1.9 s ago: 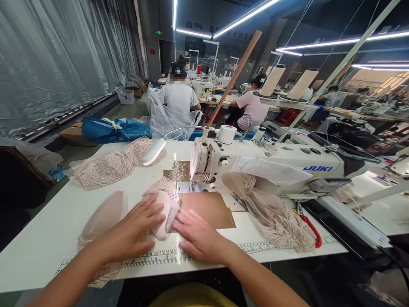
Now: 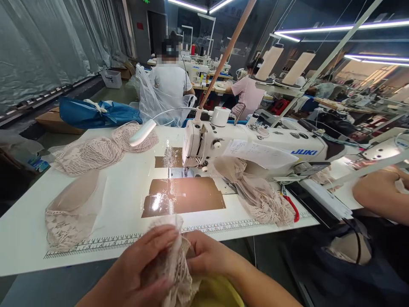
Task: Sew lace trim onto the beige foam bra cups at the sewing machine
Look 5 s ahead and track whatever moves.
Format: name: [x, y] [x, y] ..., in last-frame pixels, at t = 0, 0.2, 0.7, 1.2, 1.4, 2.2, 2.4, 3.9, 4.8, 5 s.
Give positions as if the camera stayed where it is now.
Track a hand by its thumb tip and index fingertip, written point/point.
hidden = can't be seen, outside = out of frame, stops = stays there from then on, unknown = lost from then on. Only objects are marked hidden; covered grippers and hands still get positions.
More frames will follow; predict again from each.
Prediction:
beige foam bra cup with lace: [169, 260] [175, 266] [181, 246] [178, 241] [176, 233] [187, 227] [175, 251] [173, 241] [178, 243] [180, 240]
left hand: [164, 287]/[174, 236] [168, 284]/[178, 219] [174, 251]/[170, 249] [176, 252]/[174, 246] [164, 249]/[162, 243] [155, 253]/[147, 268] [154, 259]/[161, 232] [168, 249]/[173, 237] [176, 225]/[173, 242] [179, 239]/[177, 241]
right hand: [179, 281]/[180, 271] [182, 284]/[182, 271] [199, 236]/[202, 252] [185, 244]/[188, 241] [193, 230]/[197, 230] [193, 214]/[194, 215] [178, 240]/[173, 236] [176, 230]/[181, 237] [178, 226]/[180, 226] [178, 227]/[182, 231]

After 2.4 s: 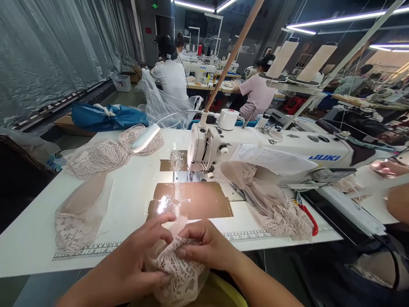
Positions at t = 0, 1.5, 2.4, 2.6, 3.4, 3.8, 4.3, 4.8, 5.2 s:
beige foam bra cup with lace: [177, 265] [175, 254] [180, 257] [181, 255] [186, 243] [133, 191] [167, 190] [170, 188] [171, 184]
left hand: [155, 273]/[163, 243] [170, 263]/[176, 248] [178, 236]/[175, 254] [181, 252]/[179, 254] [192, 229]/[185, 237] [142, 177]/[138, 179] [191, 193]/[188, 201] [190, 186]/[195, 185] [189, 183]/[193, 183]
right hand: [180, 254]/[175, 249] [178, 241]/[184, 250] [180, 237]/[182, 237] [180, 240]/[184, 242] [188, 229]/[196, 230] [210, 197]/[208, 199] [199, 195]/[195, 200] [199, 192]/[191, 188] [200, 192]/[191, 186]

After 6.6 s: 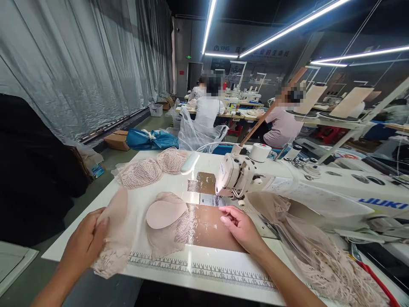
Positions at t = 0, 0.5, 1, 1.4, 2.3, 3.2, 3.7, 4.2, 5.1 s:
beige foam bra cup with lace: [167, 223] [167, 217] [134, 213] stops
beige foam bra cup with lace: [115, 232] [211, 283] [335, 269] [207, 251] [207, 290] [202, 289] [215, 280] [226, 257] [205, 280]
left hand: [106, 219]/[109, 214] [182, 244]/[188, 231] [168, 251]/[172, 215] [180, 239]/[179, 245] [202, 288]/[211, 279] [179, 260]/[180, 255] [183, 254]/[209, 256] [179, 276]/[177, 279] [211, 251]/[204, 266]
right hand: [224, 216]/[219, 211] [211, 255]/[212, 253] [294, 283]/[299, 287] [258, 269]/[255, 269] [229, 273]/[230, 267] [225, 272]/[219, 273] [231, 258]/[224, 266] [241, 249]/[238, 248] [212, 253]/[217, 259]

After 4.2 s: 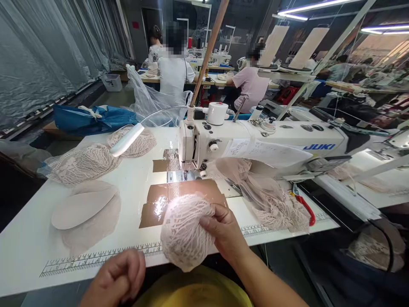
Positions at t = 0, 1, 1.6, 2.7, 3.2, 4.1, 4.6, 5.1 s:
beige foam bra cup with lace: [187, 230] [169, 255] [179, 250] [162, 192] [164, 187] [165, 180] [166, 184] [163, 188]
left hand: [133, 268]/[135, 269] [170, 231]/[165, 246] [176, 226]/[173, 241] [184, 194]/[185, 203] [183, 186]/[187, 184] [178, 181]/[182, 177] [170, 200]/[174, 202] [154, 199]/[162, 195]
right hand: [197, 222]/[197, 220] [173, 231]/[179, 234] [179, 225]/[181, 227] unknown

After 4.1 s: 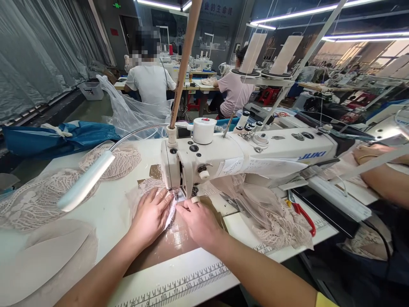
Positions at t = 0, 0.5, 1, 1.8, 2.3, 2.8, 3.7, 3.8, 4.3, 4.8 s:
beige foam bra cup with lace: [152, 206] [153, 213] [150, 217] [160, 257] [163, 247] [155, 233] [147, 233] [147, 234] [146, 232] [148, 230]
left hand: [167, 205]/[172, 198] [158, 233]/[164, 234] [140, 235]/[149, 226] [166, 239]/[168, 211] [172, 229]/[176, 205] [159, 221]/[175, 205] [165, 225]/[162, 236] [164, 225]/[161, 235] [165, 234]/[175, 236] [173, 230]/[170, 239]
right hand: [191, 216]/[179, 211] [183, 216]/[179, 219] [184, 215]/[185, 225] [173, 253]/[185, 252] [187, 217]/[180, 212] [189, 211]/[183, 212] [200, 216]/[192, 219] [199, 221]/[190, 223] [198, 245]/[184, 242] [200, 245]/[184, 241]

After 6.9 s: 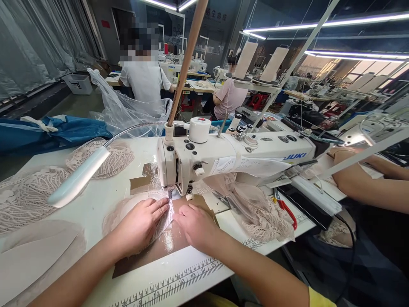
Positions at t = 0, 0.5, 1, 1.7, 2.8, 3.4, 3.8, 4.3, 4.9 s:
beige foam bra cup with lace: [137, 218] [138, 205] [137, 200] [146, 228] [149, 218] [148, 209] [147, 205] [146, 204] [144, 204]
left hand: [157, 218]/[173, 208] [161, 209]/[173, 205] [162, 201]/[172, 198] [159, 211]/[160, 214] [159, 213]/[171, 204] [165, 209]/[172, 203] [163, 206]/[169, 200] [163, 215]/[172, 209] [166, 213]/[173, 206]
right hand: [185, 224]/[180, 226] [182, 215]/[173, 211] [181, 210]/[170, 203] [183, 204]/[175, 203] [180, 210]/[171, 207] [180, 211]/[172, 209] [180, 209]/[168, 203] [180, 211]/[170, 209] [180, 210]/[171, 206]

